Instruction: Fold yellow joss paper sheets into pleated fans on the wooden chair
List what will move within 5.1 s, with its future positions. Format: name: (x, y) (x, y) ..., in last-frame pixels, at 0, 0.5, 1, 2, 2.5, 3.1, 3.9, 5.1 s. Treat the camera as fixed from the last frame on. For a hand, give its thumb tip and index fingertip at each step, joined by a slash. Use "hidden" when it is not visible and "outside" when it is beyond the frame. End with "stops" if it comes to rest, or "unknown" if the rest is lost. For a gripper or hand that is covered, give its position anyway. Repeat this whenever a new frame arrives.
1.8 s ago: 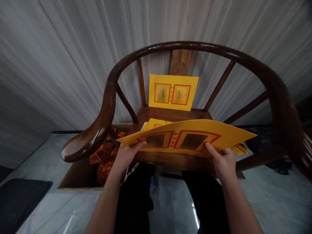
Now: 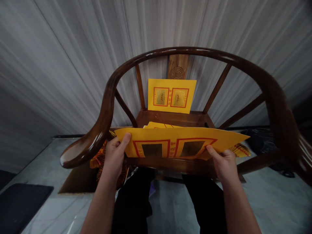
stack of yellow joss paper: (174, 144) (172, 143) (169, 149) (172, 151) (174, 172) (172, 161) (171, 158) (171, 157)
left hand: (130, 134)/(132, 135) (141, 142)/(141, 141) (136, 151)/(137, 149) (143, 156)/(143, 156) (141, 176)/(147, 175) (147, 160)/(140, 169) unknown
right hand: (206, 146)/(206, 143) (209, 145)/(207, 142) (206, 151)/(205, 144) (203, 153)/(204, 148) (209, 183)/(206, 174) (200, 156)/(204, 155) (185, 154)/(192, 148) (186, 155)/(192, 148)

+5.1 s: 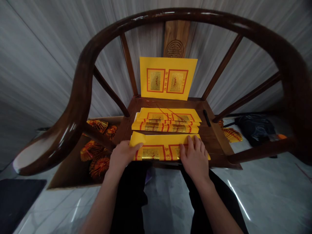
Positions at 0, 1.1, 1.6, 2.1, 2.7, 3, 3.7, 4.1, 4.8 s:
stack of yellow joss paper: (167, 148) (167, 148) (169, 148) (170, 147) (168, 147) (168, 148) (167, 148) (168, 169) (171, 164)
left hand: (143, 143)/(136, 150) (171, 149)/(171, 138) (169, 150)/(171, 137) (168, 151)/(172, 139) (147, 149)/(153, 139) (163, 151)/(164, 140) (153, 160)/(164, 148) (144, 162)/(147, 166) (160, 144)/(163, 147)
right hand: (183, 145)/(189, 137) (183, 146)/(190, 137) (183, 146)/(190, 137) (176, 147)/(188, 137) (175, 148)/(184, 137) (188, 149)/(200, 141) (178, 155)/(198, 143) (210, 162)/(224, 151) (173, 151)/(171, 145)

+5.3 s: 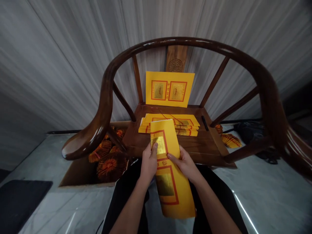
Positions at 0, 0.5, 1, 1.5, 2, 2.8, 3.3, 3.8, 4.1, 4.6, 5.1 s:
stack of yellow joss paper: (168, 165) (164, 170) (160, 172) (162, 163) (167, 154) (176, 147) (168, 157) (165, 166) (164, 173) (173, 153) (193, 143)
left hand: (157, 142)/(160, 141) (146, 140)/(150, 144) (133, 137)/(138, 146) (147, 138)/(146, 148) (158, 144)/(158, 152) (163, 149)/(165, 158) (155, 143)/(161, 148) (146, 137)/(152, 141) (136, 132)/(143, 136) (163, 140)/(166, 147) (175, 152)/(173, 158)
right hand: (169, 154)/(168, 146) (165, 160)/(162, 151) (161, 160)/(158, 155) (165, 151)/(161, 148) (171, 144)/(171, 142) (180, 140)/(180, 136) (171, 147)/(171, 140) (167, 156)/(164, 146) (165, 161)/(161, 151) (178, 143)/(178, 141) (201, 139)/(202, 138)

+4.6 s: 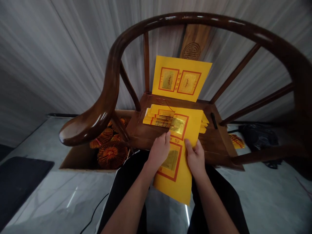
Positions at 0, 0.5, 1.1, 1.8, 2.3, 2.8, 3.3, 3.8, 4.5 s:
stack of yellow joss paper: (180, 148) (203, 140) (176, 157) (185, 144) (182, 144) (183, 154) (187, 158) (183, 140) (199, 137)
folded yellow joss paper sheet: hidden hidden hidden hidden hidden hidden hidden (163, 140) (160, 132)
left hand: (170, 133)/(173, 141) (183, 148)/(180, 154) (167, 128)/(169, 136) (176, 140)/(173, 133) (183, 142)/(171, 129) (189, 148)/(182, 135) (192, 151)/(187, 141) (164, 135)/(167, 136) (162, 124)/(145, 119)
right hand: (187, 139)/(186, 136) (213, 137)/(213, 136) (182, 148)/(177, 139) (198, 136)/(191, 136) (193, 138)/(189, 137) (190, 138)/(188, 141) (190, 140)/(189, 143) (195, 137)/(193, 139) (212, 135)/(210, 134)

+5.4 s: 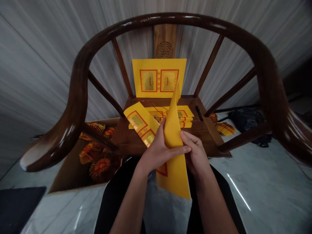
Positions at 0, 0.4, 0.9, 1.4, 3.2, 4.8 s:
stack of yellow joss paper: (175, 144) (175, 144) (176, 145) (176, 146) (191, 148) (183, 144)
left hand: (187, 149)/(166, 117) (187, 150)/(166, 118) (188, 152)/(169, 119) (188, 151)/(169, 119) (163, 122)/(160, 116) unknown
right hand: (180, 132)/(174, 131) (180, 134)/(174, 132) (181, 135)/(175, 136) (181, 136)/(175, 137) (209, 129)/(207, 129) (186, 131)/(180, 129)

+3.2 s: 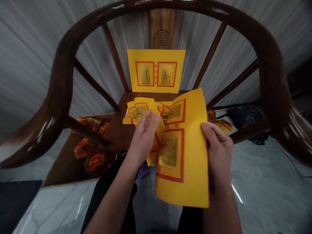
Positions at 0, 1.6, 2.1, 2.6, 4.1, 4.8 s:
stack of yellow joss paper: (184, 144) (176, 140) (176, 137) (172, 136) (177, 146) (177, 149)
folded yellow joss paper sheet: (150, 127) hidden hidden hidden (141, 119) (141, 119)
folded yellow joss paper sheet: hidden hidden (136, 125) (134, 133) (152, 120) (152, 120)
right hand: (203, 124)/(202, 125) (180, 127)/(174, 124) (190, 125)/(190, 126) (185, 125)/(184, 126) (184, 131)/(179, 126) (184, 133)/(178, 127)

